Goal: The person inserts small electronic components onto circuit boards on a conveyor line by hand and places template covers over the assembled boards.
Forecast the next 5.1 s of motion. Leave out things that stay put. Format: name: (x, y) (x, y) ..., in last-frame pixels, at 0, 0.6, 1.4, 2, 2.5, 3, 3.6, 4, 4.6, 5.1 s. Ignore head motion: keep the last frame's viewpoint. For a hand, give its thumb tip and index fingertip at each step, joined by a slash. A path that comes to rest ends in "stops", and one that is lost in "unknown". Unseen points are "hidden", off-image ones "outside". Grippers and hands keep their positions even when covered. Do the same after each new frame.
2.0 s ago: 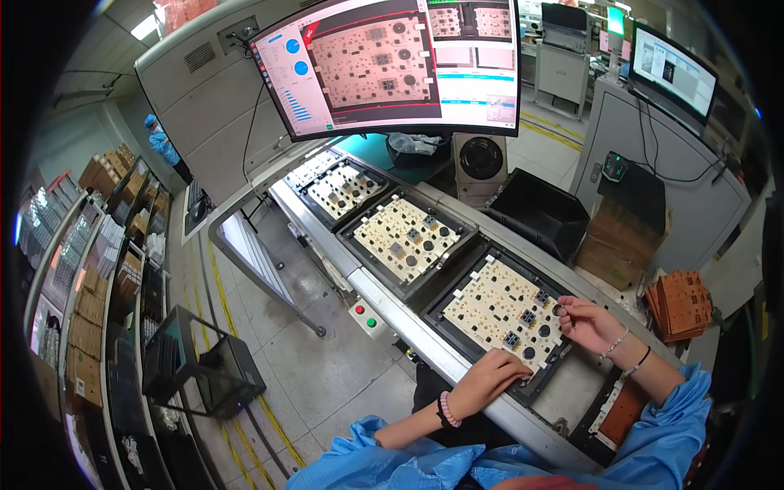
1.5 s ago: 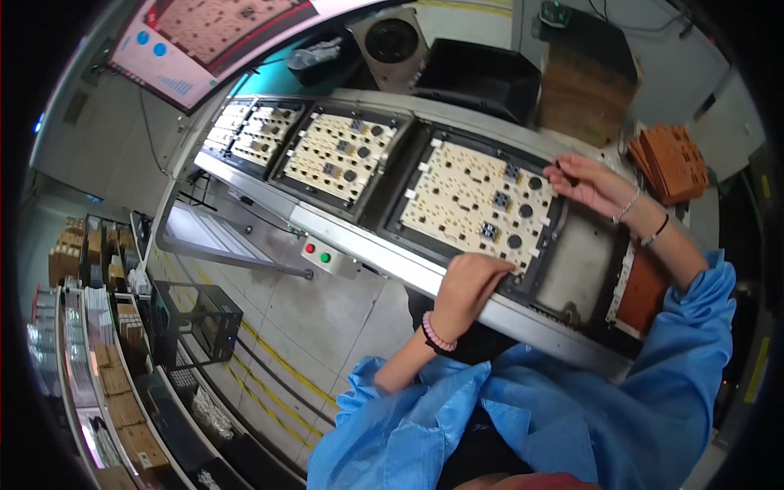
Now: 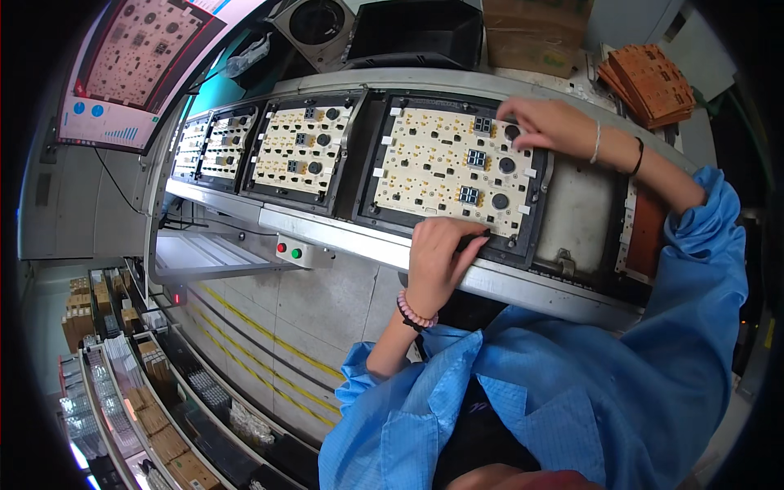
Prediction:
left hand: (483, 240)/(480, 227) (494, 222)/(494, 211) (487, 237)/(480, 224) (475, 236)/(471, 227) (419, 196)/(422, 180) (410, 146)/(402, 109) (400, 173)/(389, 133) (381, 203)/(384, 166) (471, 209)/(470, 181) (440, 209)/(436, 155)
right hand: (515, 141)/(506, 120) (528, 132)/(516, 133) (517, 177)/(517, 168) (450, 35)/(442, 49) (467, 51)/(452, 52) (563, 163)/(537, 136) (551, 193)/(538, 172) (543, 233)/(526, 215) (515, 169)/(496, 154) (584, 63)/(569, 49)

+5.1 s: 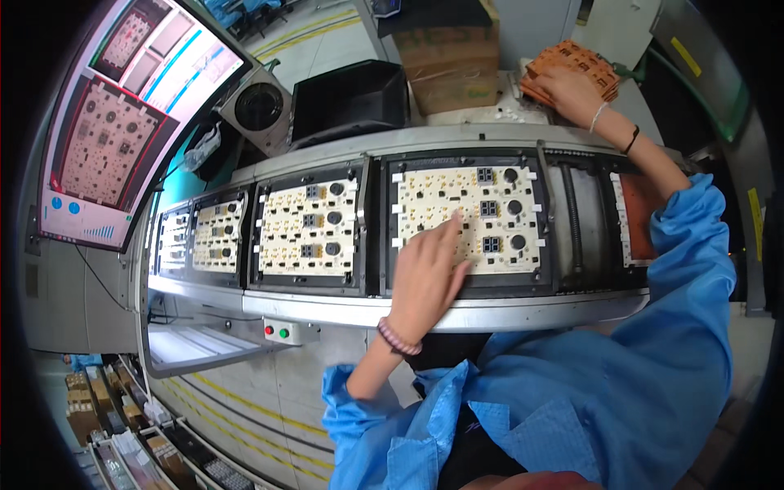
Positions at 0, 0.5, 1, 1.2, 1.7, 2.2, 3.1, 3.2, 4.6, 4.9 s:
orange perforated template cover: (576, 67) (573, 73) (525, 116) (481, 193) (470, 213) (469, 211) (471, 213) (470, 211) (402, 237) (402, 237)
left hand: (467, 263)/(456, 215) (401, 266)/(387, 241) (401, 269)/(382, 239) (434, 280)/(401, 238) (435, 294)/(425, 255) (445, 295)/(429, 254) (427, 292)/(419, 255) (433, 293)/(423, 253) (294, 258)/(295, 238) (289, 261)/(286, 246)
right hand: (551, 92)/(535, 81) (603, 89)/(579, 60) (556, 78)/(549, 74) (486, 143)/(487, 139) (509, 179)/(485, 160) (518, 179)/(491, 152) (544, 210)/(532, 170) (538, 224)/(532, 173) (537, 151)/(530, 144) (524, 217)/(508, 215)

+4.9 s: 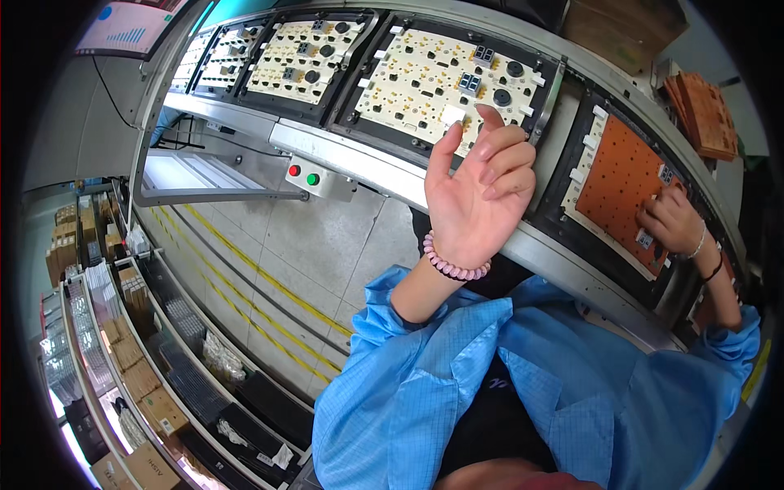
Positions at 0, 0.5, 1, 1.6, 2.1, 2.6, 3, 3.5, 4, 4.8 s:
left hand: (451, 122)/(472, 103) (432, 121)/(442, 109) (452, 147)/(460, 156) (363, 147)/(354, 182) (381, 131)/(373, 160) (437, 160)/(459, 171) (435, 151)/(459, 168) (431, 145)/(453, 158) (404, 130)/(416, 99) (398, 119)/(401, 93)
right hand: (653, 218)/(646, 208) (648, 217)/(657, 211) (501, 224)/(478, 139) (450, 208)/(389, 139) (456, 158)/(407, 112) outside (472, 10)/(464, 11) outside outside (525, 41)/(518, 55)

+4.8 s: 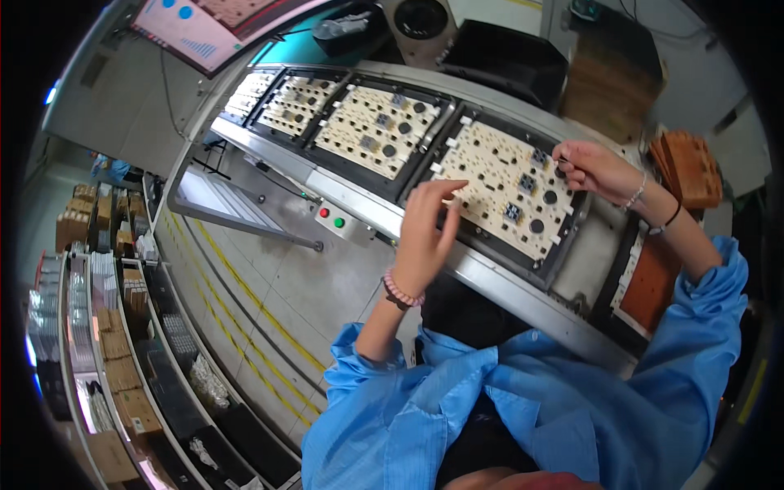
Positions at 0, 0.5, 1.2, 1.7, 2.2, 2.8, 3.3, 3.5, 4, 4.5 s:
left hand: (458, 205)/(464, 184) (462, 213)/(468, 205) (426, 202)/(426, 194) (437, 202)/(442, 192) (443, 208)/(451, 200) (434, 203)/(442, 194) (466, 167)/(473, 162) (487, 140)/(492, 135) (504, 131)/(504, 123) (533, 199)/(539, 187)
right hand: (563, 147)/(556, 158) (564, 165)/(560, 168) (565, 189)/(569, 184) (573, 189)/(573, 183) (570, 176)/(567, 167) (571, 181)/(573, 181) (555, 216)/(561, 206) (553, 219)/(559, 207) (570, 192)/(567, 178) (597, 179)/(593, 175)

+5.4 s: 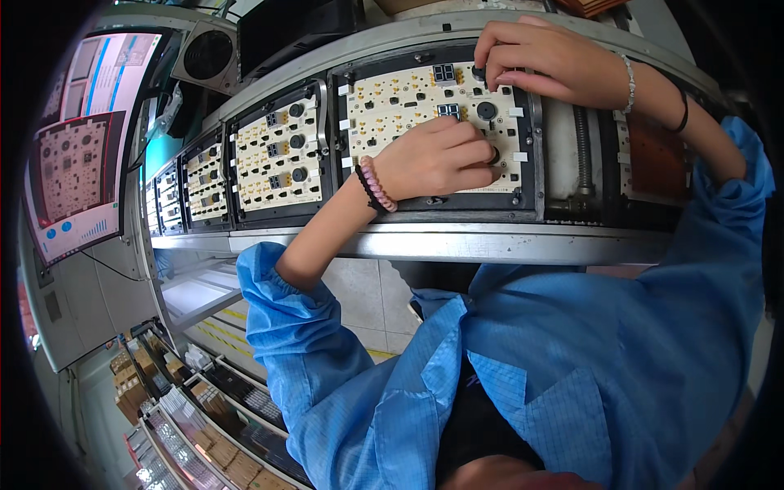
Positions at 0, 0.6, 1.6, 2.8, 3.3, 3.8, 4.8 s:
orange perforated template cover: outside outside outside outside outside outside (317, 137)
left hand: (474, 169)/(487, 168) (477, 166)/(496, 167) (384, 119)/(352, 86) (437, 198)/(408, 136) (487, 185)/(470, 149) (414, 217)/(406, 176) (392, 207)/(370, 163)
right hand: (512, 80)/(507, 82) (498, 94)/(481, 88) (564, 82)/(516, 68) (517, 140)/(467, 107) (499, 59)/(473, 50) outside (446, 54)/(443, 52)

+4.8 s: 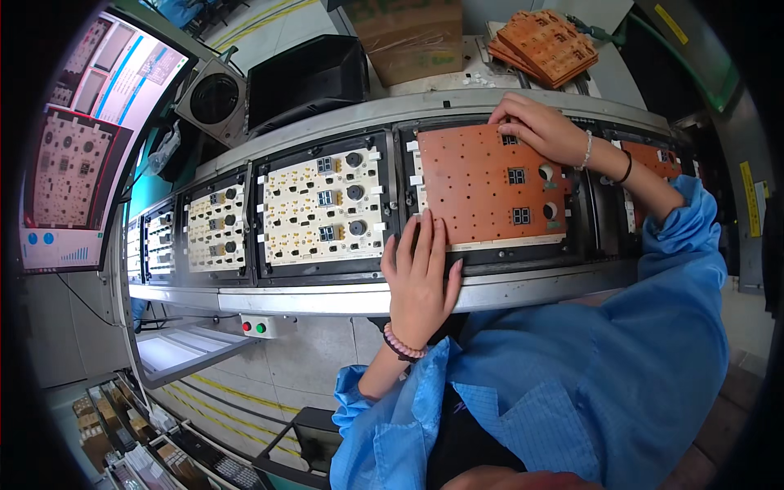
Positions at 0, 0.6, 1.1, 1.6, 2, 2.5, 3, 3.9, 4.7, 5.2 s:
orange perforated template cover: (492, 183) (485, 180) (468, 192) (448, 215) stops
left hand: (454, 263)/(439, 220) (463, 272)/(444, 223) (461, 266)/(446, 222) (412, 273)/(401, 245) (415, 277)/(413, 258) (337, 164)/(337, 162) (336, 204)/(339, 189) (292, 196)/(274, 171) (312, 208)/(276, 193) (301, 247)/(274, 226)
right hand: (504, 126)/(498, 123) (524, 138)/(500, 109) (552, 111)/(553, 107) (538, 201)/(547, 196) (406, 154)/(379, 143) (421, 165)/(392, 151) (435, 200)/(405, 183) (443, 210)/(397, 208) (309, 101)/(309, 100) (306, 97)/(300, 101)

